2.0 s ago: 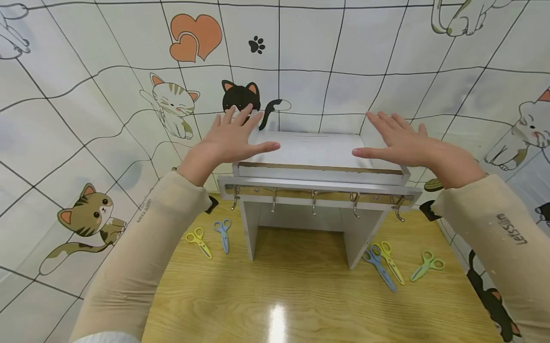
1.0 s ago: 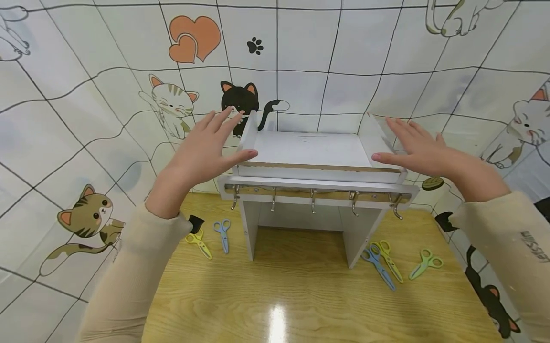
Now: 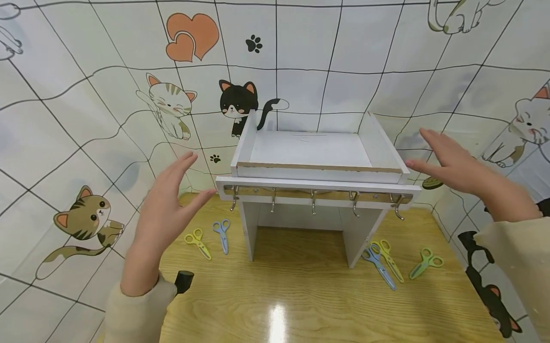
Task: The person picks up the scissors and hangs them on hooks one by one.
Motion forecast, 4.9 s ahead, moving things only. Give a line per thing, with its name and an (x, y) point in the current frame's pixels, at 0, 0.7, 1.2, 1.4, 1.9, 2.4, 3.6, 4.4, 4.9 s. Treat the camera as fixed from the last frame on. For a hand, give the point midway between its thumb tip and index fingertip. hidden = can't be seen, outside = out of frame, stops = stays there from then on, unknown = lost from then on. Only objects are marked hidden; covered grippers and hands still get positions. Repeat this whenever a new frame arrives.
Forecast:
green scissors: (425, 263) (425, 263) (425, 263) (425, 263) (425, 263) (425, 263) (425, 258) (420, 244) (417, 233)
left hand: (209, 174) (229, 215) (247, 222) (249, 221) (252, 217) stops
right hand: (418, 143) (423, 170) (425, 196) (426, 209) (429, 234) (427, 250) (426, 278) unknown

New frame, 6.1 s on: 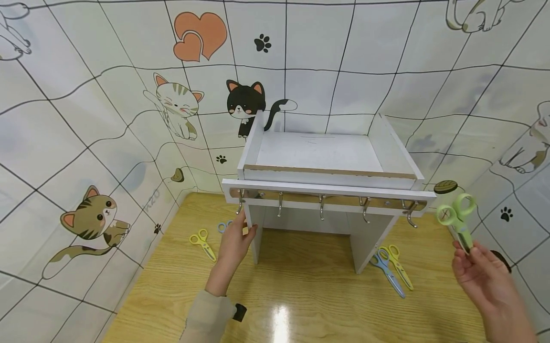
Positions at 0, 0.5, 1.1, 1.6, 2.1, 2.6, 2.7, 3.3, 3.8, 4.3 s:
green scissors: (459, 221) (423, 240) (406, 238) (397, 232) stops
right hand: (475, 244) (448, 256) (426, 259) (415, 261) (409, 266) (403, 274) (404, 277) (406, 287) (411, 285) (412, 285)

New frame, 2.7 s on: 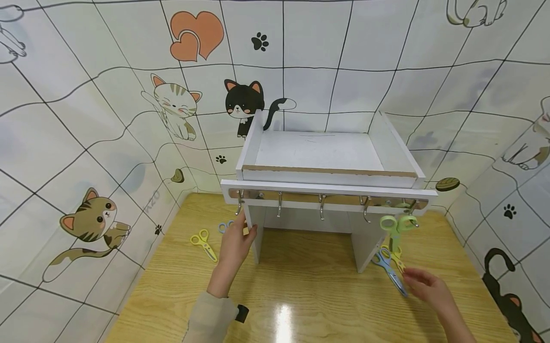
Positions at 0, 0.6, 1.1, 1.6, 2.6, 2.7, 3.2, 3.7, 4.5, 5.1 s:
yellow scissors: (398, 262) (398, 262) (398, 262) (399, 263) (399, 261) (399, 261) (405, 258) (425, 238) (466, 203) (483, 193)
right hand: (406, 276) (408, 286) (413, 284) (414, 284) (417, 287) (419, 286) (427, 275) (446, 262) (478, 238) (490, 234)

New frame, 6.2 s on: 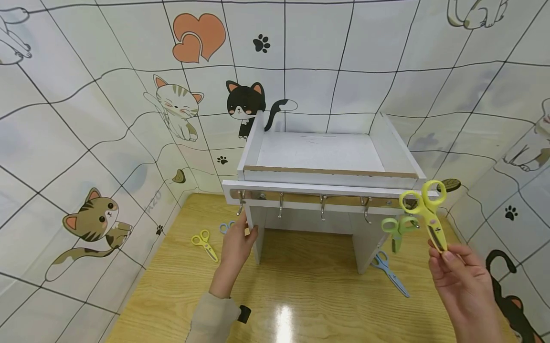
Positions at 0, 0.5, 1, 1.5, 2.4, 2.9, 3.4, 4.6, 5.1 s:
yellow scissors: (428, 212) (387, 232) (371, 240) (369, 238) (357, 230) stops
blue scissors: (389, 272) (389, 272) (389, 272) (389, 272) (389, 272) (389, 272) (389, 270) (386, 271) (411, 253)
right hand: (450, 251) (419, 262) (406, 265) (394, 263) (395, 269) (404, 274) (404, 284) (406, 286) (427, 271)

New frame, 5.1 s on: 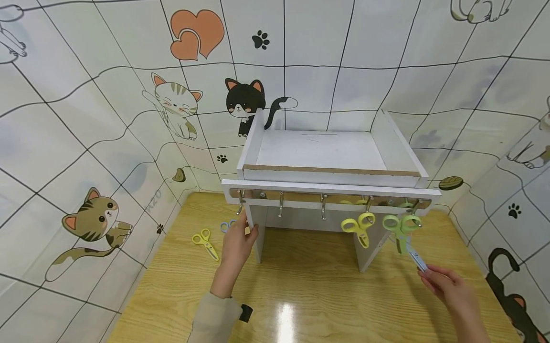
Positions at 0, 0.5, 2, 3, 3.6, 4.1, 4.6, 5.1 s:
blue scissors: (412, 252) (452, 219) (372, 221) (327, 236) (316, 225) stops
left hand: (259, 217) (260, 218) (260, 218) (260, 217) (260, 218) (260, 218) (259, 217) (257, 234)
right hand: (429, 269) (464, 247) (397, 249) (354, 259) (368, 264) (386, 257) (376, 244) (374, 248)

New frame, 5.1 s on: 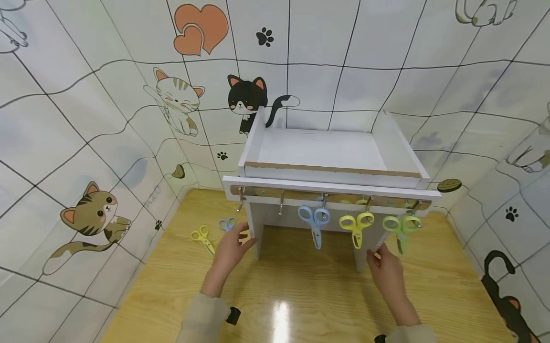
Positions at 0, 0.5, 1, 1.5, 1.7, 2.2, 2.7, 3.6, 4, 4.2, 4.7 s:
yellow scissors: (204, 238) (204, 238) (204, 240) (210, 235) (206, 236) (210, 223) (206, 197) (231, 193) (262, 213) (273, 220) (273, 228)
left hand: (256, 232) (218, 241) (211, 256) (211, 259) (211, 259) (217, 239) (215, 215) (237, 222) (263, 240) (273, 248) (279, 253)

